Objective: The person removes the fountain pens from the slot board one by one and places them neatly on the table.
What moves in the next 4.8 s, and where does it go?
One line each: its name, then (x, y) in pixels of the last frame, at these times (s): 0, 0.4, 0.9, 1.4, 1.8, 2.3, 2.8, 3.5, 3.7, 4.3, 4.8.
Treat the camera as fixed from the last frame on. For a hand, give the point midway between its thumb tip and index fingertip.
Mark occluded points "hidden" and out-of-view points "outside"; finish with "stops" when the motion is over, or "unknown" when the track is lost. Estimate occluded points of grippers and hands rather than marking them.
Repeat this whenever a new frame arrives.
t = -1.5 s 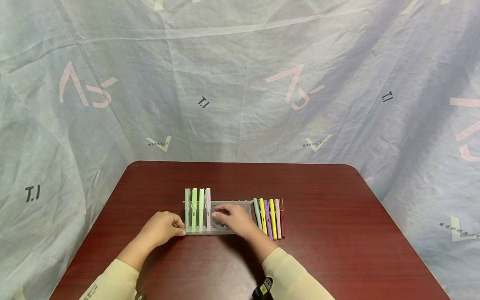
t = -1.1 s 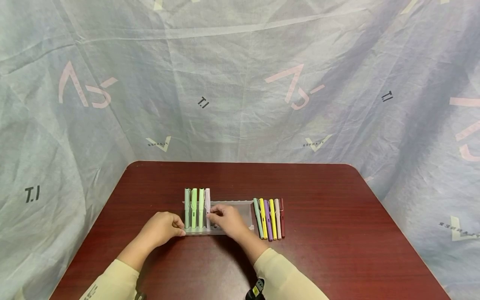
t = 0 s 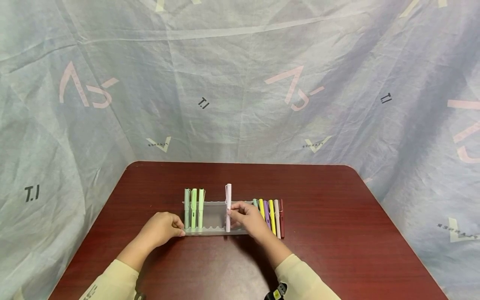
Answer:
pale pink fountain pen: (228, 208) (238, 208) (247, 208) (259, 207) (271, 207) (286, 208) (290, 216) stops
right hand: (230, 213) (239, 213) (249, 212) (261, 211) (273, 210) (287, 212) (292, 219) (291, 219) (291, 220) (291, 212) (267, 209)

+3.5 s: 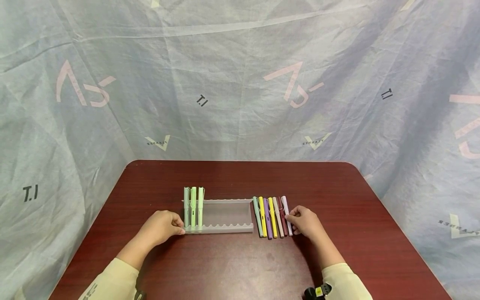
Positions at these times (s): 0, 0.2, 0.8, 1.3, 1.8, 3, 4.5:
pale mint fountain pen: (200, 208) (200, 208) (200, 208) (200, 208) (200, 208) (200, 207) (219, 210)
right hand: (291, 217) (291, 217) (291, 210) (267, 207) (240, 210) (204, 213) (221, 213)

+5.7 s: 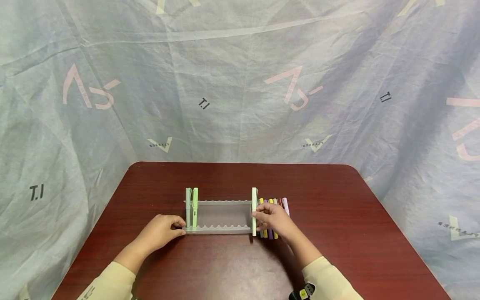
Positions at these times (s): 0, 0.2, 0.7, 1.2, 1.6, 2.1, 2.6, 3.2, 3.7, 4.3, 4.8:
pale mint fountain pen: (254, 212) (259, 212) (279, 209) (295, 212) stops
right hand: (256, 214) (260, 214) (280, 211) (295, 214) (296, 218) (295, 218) (295, 218) (295, 206) (264, 207) (231, 214) (212, 214)

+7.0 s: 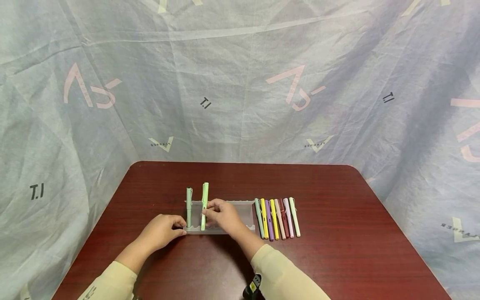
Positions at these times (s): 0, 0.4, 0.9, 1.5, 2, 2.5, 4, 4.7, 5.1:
lime green fountain pen: (204, 206) (213, 208) (225, 207) (238, 209) (248, 209) (259, 210) (305, 216) stops
right hand: (205, 211) (214, 213) (227, 212) (239, 213) (249, 214) (261, 214) (307, 219) stops

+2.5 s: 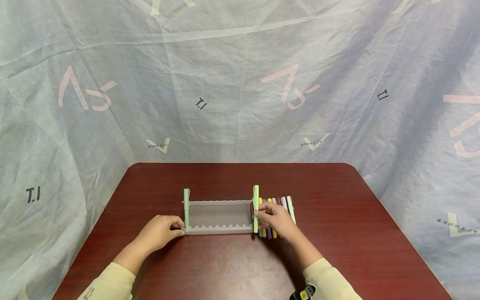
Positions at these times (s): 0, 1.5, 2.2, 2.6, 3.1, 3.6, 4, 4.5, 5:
lime green fountain pen: (256, 209) (301, 215) stops
right hand: (258, 213) (304, 217) (302, 218) (302, 218) (297, 204) (259, 208) (239, 210) (216, 212) (199, 212)

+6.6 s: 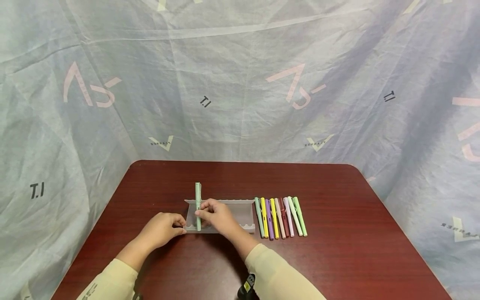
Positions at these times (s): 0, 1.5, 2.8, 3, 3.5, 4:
sage green fountain pen: (198, 207) (237, 207) (277, 210) (287, 210) (306, 210) hidden
right hand: (200, 212) (238, 213) (279, 216) (288, 215) (308, 214) unknown

